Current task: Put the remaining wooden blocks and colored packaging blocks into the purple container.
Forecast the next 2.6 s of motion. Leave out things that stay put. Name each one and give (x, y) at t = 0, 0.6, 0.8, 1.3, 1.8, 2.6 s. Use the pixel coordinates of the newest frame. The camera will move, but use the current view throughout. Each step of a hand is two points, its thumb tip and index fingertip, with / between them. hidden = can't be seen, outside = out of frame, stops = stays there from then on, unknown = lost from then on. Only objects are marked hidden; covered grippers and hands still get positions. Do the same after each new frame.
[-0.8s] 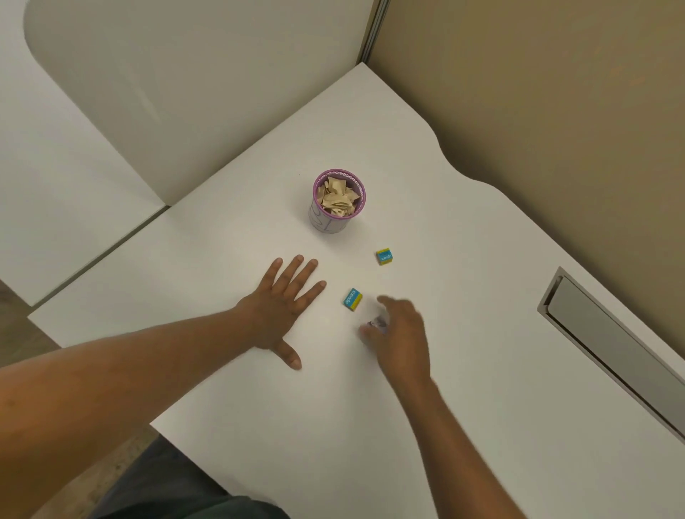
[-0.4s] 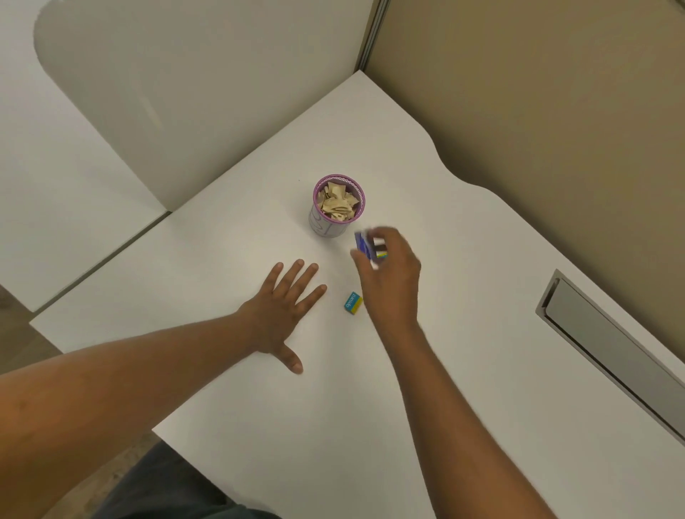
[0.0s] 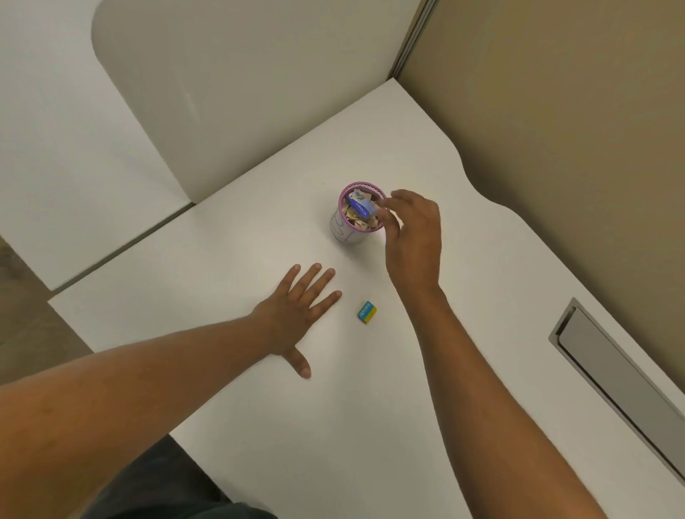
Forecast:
teal and yellow packaging block: (402, 278) (399, 287) (388, 220) (374, 206) (374, 206) hidden
teal and yellow packaging block: (366, 312) (366, 312) (366, 312) (366, 312) (363, 317) (351, 203)
right hand: (386, 212)/(384, 204) (393, 284)/(392, 273) (373, 219)/(384, 206) (387, 195)/(385, 196) (359, 317)/(361, 305) (353, 216)/(354, 213)

